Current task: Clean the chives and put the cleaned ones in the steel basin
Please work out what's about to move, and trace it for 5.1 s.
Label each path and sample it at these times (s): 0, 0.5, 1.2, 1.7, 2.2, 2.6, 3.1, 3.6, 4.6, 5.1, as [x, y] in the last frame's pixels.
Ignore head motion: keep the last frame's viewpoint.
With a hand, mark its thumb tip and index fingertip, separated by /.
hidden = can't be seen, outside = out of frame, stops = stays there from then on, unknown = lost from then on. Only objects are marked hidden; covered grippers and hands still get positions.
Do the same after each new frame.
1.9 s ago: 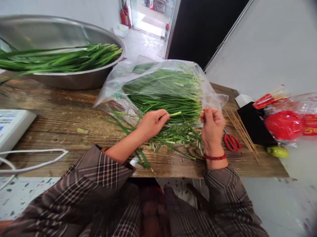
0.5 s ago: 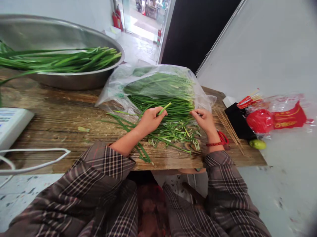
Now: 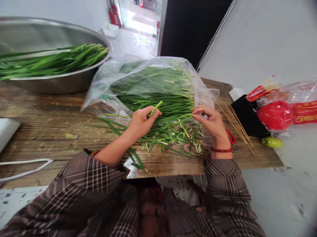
small bunch of green chives: [154, 111] [159, 116] [163, 119] [162, 119] [162, 121] [163, 120] [157, 112] [154, 109] [149, 105] [148, 105]
single chive stalk: [182, 117] [173, 121] [171, 120] [172, 118] hidden hidden hidden hidden hidden hidden
left hand: [159, 111]/[160, 117] [166, 117]/[166, 121] [169, 123]/[165, 129] [167, 123]/[163, 129] [166, 124]/[161, 130] [166, 123]/[163, 128] [161, 115]/[159, 120] unknown
right hand: [192, 116]/[192, 115] [180, 119]/[180, 116] [177, 119]/[176, 110] [181, 116]/[181, 111] [177, 121]/[174, 115] [176, 119]/[175, 122] [178, 121]/[178, 124] [169, 134]/[168, 138] [189, 88]/[187, 80] [191, 82]/[187, 81]

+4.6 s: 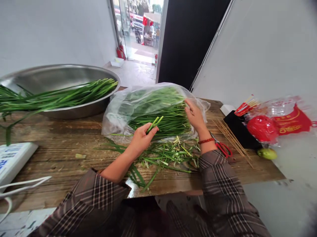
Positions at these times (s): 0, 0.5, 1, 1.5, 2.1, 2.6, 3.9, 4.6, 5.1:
small bunch of green chives: [153, 125] [151, 125] [152, 126] [148, 123] [160, 133] [158, 132] [159, 130] [154, 125] [153, 126]
single chive stalk: hidden hidden hidden [169, 125] [166, 134] [168, 129] hidden hidden hidden
left hand: [158, 129]/[157, 134] [157, 128]/[157, 131] [158, 128]/[156, 133] [154, 126]/[154, 130] [164, 135]/[165, 137] [162, 133]/[158, 140] [159, 133]/[160, 133] [158, 128]/[158, 131] [157, 128]/[158, 131]
right hand: [185, 109]/[183, 102] [187, 104]/[183, 103] [182, 118]/[181, 115] [182, 125]/[180, 125] [171, 131]/[169, 131] [174, 129]/[174, 125] [180, 123]/[179, 131] [191, 118]/[187, 115] [186, 118]/[185, 119]

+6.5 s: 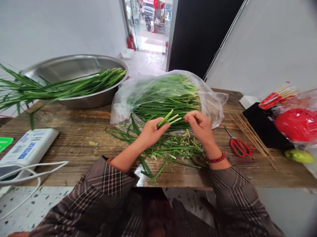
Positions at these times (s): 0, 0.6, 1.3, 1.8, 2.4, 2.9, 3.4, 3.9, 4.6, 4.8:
small bunch of green chives: [164, 121] [168, 124] [159, 117] [166, 121] [166, 122] [165, 121] [168, 124] [163, 117] [161, 117] [159, 116]
left hand: [169, 124]/[163, 131] [170, 127]/[167, 131] [165, 120]/[164, 122] [170, 125]/[167, 126] [170, 126]/[165, 132] [167, 124]/[162, 129] [169, 127]/[167, 129] [167, 123]/[164, 120] [164, 120]/[162, 123] [163, 118]/[161, 122]
right hand: [186, 116]/[185, 122] [195, 110]/[191, 118] [198, 109]/[195, 111] [184, 119]/[183, 126] [176, 126]/[175, 116] [184, 121]/[183, 124] [179, 122]/[179, 125] [176, 132]/[176, 133] [193, 111]/[193, 111] [196, 110]/[196, 109]

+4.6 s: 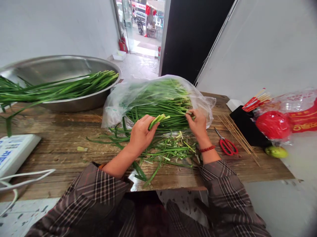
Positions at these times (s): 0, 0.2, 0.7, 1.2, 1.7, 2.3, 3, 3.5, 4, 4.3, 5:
small bunch of green chives: [156, 120] [154, 119] [161, 124] [161, 124] [162, 125] [160, 124] [157, 120] [155, 121] [144, 121] [156, 125] [161, 127]
left hand: [158, 123]/[157, 126] [157, 121]/[156, 125] [163, 127]/[166, 122] [164, 127]/[163, 129] [164, 128]/[161, 133] [162, 128]/[159, 132] [160, 122]/[157, 125] [157, 124]/[156, 124] [155, 118]/[157, 120] [162, 124]/[166, 122] [162, 130]/[161, 132]
right hand: [186, 114]/[186, 114] [188, 113]/[189, 112] [177, 123]/[179, 118] [170, 129]/[170, 116] [172, 129]/[170, 119] [176, 127]/[177, 126] [175, 128]/[173, 122] [186, 117]/[184, 116] [184, 118]/[183, 122] [179, 123]/[178, 126] [170, 128]/[171, 118]

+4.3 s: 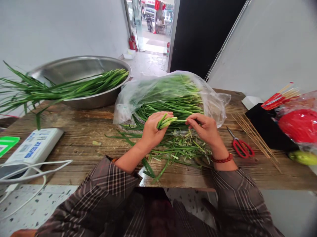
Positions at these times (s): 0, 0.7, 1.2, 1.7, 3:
left hand: [171, 121]/[174, 119] [171, 127]/[170, 130] [169, 126]/[167, 130] stops
right hand: [189, 121]/[187, 124] [178, 126]/[181, 115] [195, 117]/[193, 114] [180, 127]/[177, 123] [174, 127]/[174, 127]

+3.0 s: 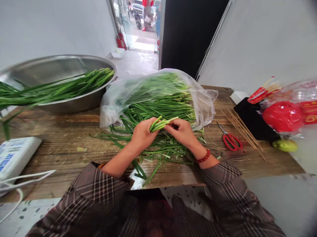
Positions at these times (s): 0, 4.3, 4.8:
small bunch of green chives: [158, 124] [165, 127] [166, 127]
left hand: [161, 125]/[158, 129] [163, 129]/[165, 126] [163, 129]/[165, 126]
right hand: [165, 127]/[165, 127] [263, 204]/[250, 197] [268, 207]/[250, 194]

